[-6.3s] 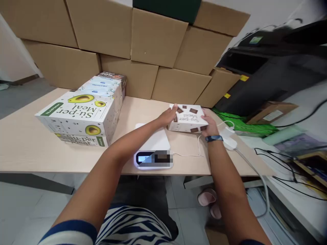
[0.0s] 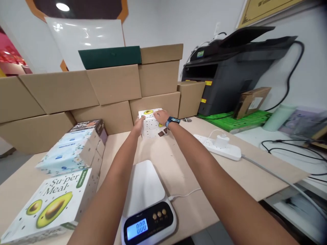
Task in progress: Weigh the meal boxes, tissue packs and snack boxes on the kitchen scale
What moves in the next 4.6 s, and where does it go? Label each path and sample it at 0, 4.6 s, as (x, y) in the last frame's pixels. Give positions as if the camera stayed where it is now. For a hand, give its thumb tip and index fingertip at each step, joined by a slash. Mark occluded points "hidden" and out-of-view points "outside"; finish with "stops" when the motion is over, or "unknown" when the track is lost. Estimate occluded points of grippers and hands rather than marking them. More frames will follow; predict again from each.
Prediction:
avocado Super Meal box: (152, 120) (144, 147)
avocado Super Meal box: (50, 204) (76, 197)
right hand: (151, 117)/(153, 114) (66, 208)/(66, 202)

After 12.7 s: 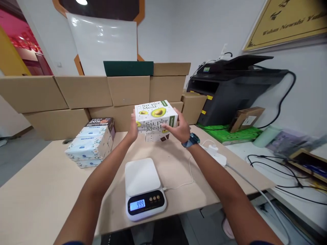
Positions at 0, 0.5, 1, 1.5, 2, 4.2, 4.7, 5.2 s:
avocado Super Meal box: (156, 116) (157, 116) (162, 118) stops
Manhua tissue pack: (85, 150) (85, 150) (85, 150) (89, 156) (103, 157) (147, 165) (147, 165) (147, 168)
left hand: (133, 108)/(143, 108) (148, 108)/(149, 110) (155, 167)/(144, 139) (77, 164)/(77, 156) (90, 182)/(88, 160) (129, 202)/(128, 169) (126, 198)/(128, 168) (118, 178)/(124, 164)
right hand: (160, 127)/(171, 109) (162, 121)/(167, 112) (168, 147)/(180, 127) (100, 174)/(118, 151) (110, 189)/(121, 154) unknown

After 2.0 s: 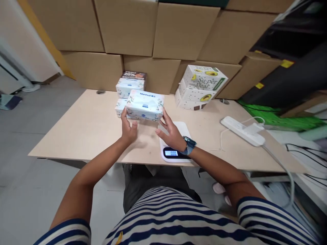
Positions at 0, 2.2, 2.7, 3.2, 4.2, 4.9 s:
Manhua tissue pack: (145, 105) (185, 121) (185, 122) stops
left hand: (135, 123)/(126, 107) (166, 145)/(165, 121) (164, 142)/(164, 121) (156, 126)/(156, 118) (153, 121)/(152, 115) (150, 122)/(148, 107)

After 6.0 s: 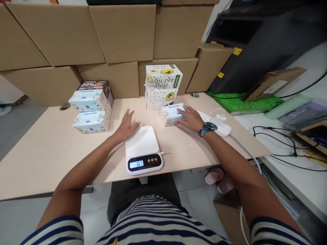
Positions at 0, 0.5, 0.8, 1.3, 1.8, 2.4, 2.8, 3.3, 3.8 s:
Manhua tissue pack: (173, 114) (161, 112) (158, 112) (162, 112) stops
Manhua tissue pack: (91, 121) (91, 121) (94, 124) (94, 127) (114, 121) (145, 133) stops
left hand: (142, 122)/(135, 111) (71, 118)/(69, 112) (74, 121)/(77, 121) (63, 119)/(83, 120) (84, 133)/(90, 116) (119, 131)/(125, 129) (121, 130)/(124, 129) (120, 132)/(123, 127) (120, 133)/(124, 127)
right hand: (175, 121)/(176, 111) (163, 117)/(164, 108) (158, 118)/(163, 102) (93, 129)/(103, 117) (126, 126)/(129, 113) (161, 121)/(158, 122) (158, 131)/(155, 128) (157, 132)/(155, 128) (158, 133)/(157, 125)

